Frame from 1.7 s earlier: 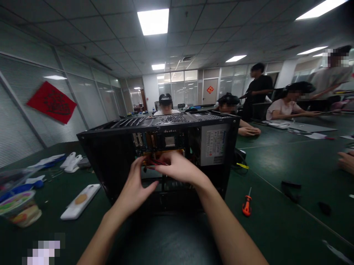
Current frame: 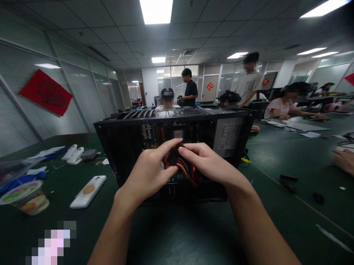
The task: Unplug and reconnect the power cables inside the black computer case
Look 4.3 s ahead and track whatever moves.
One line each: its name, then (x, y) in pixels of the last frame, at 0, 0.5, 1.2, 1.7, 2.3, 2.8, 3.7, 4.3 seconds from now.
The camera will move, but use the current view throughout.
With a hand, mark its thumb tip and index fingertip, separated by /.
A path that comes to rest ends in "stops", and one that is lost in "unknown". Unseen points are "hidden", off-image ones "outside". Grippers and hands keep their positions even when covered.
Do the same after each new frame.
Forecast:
multicolored power cable bundle with connector: (185, 166) (180, 157) (178, 156) (188, 156) (188, 158) (183, 156) (177, 165) (178, 167)
left hand: (174, 164)/(181, 141) (171, 163)/(178, 145) (168, 162)/(178, 144) (176, 160)/(179, 133) (174, 152)/(176, 144) (171, 150)/(172, 141) (171, 158)/(173, 155) (174, 159)/(174, 158)
right hand: (176, 149)/(174, 162) (174, 163)/(171, 136) (174, 162)/(172, 133) (180, 154)/(179, 126) (178, 145)/(177, 133) (188, 142)/(175, 129) (185, 157)/(182, 153) (184, 159)/(181, 157)

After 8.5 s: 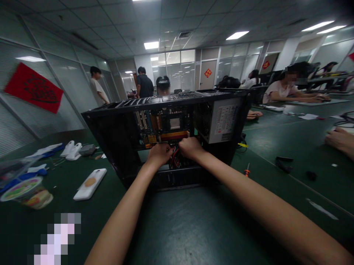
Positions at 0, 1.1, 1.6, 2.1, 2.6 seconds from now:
left hand: (172, 149)/(171, 152) (172, 148)/(172, 147) (173, 147)/(172, 146) (169, 144)/(169, 144) (165, 162)/(165, 166)
right hand: (182, 149)/(182, 148) (185, 147)/(184, 148) (185, 147)/(183, 147) (189, 156)/(193, 158) (193, 169)/(202, 167)

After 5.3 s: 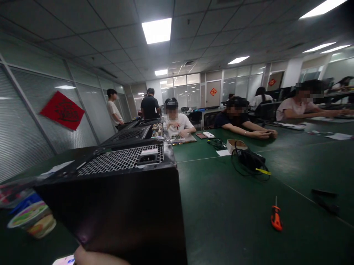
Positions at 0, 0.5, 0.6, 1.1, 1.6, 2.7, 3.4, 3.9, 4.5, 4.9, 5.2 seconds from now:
multicolored power cable bundle with connector: (177, 180) (177, 180) (177, 180) (177, 180) (177, 180) (183, 180) (189, 172) (193, 184) (197, 174) (194, 173) (192, 174)

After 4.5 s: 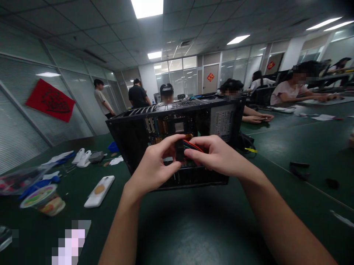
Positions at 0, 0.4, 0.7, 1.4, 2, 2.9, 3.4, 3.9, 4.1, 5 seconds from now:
multicolored power cable bundle with connector: (188, 147) (186, 147) (184, 148) (183, 155) (182, 153) (184, 149) (184, 154) (183, 157) stops
left hand: (186, 162)/(186, 136) (186, 164)/(185, 137) (184, 164)/(183, 138) (183, 164)/(185, 141) (186, 165)/(184, 140) (175, 147)/(177, 142) (173, 154)/(175, 153) (177, 151)/(180, 148) (177, 150)/(178, 147) (178, 151)/(178, 153)
right hand: (183, 152)/(188, 159) (181, 150)/(186, 159) (178, 151)/(185, 161) (182, 161)/(169, 152) (182, 158)/(170, 151) (187, 138)/(180, 127) (191, 148)/(187, 145) (190, 151)/(189, 150) (189, 152)/(189, 151) (186, 149)/(184, 149)

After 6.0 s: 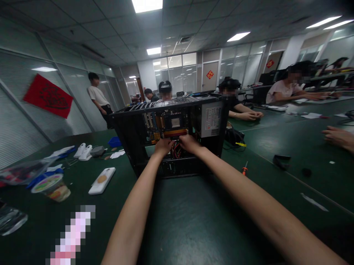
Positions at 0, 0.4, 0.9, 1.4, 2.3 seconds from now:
left hand: (174, 141)/(172, 144) (174, 141)/(173, 145) (174, 141)/(173, 145) (174, 141)/(173, 145) (165, 147)/(165, 153)

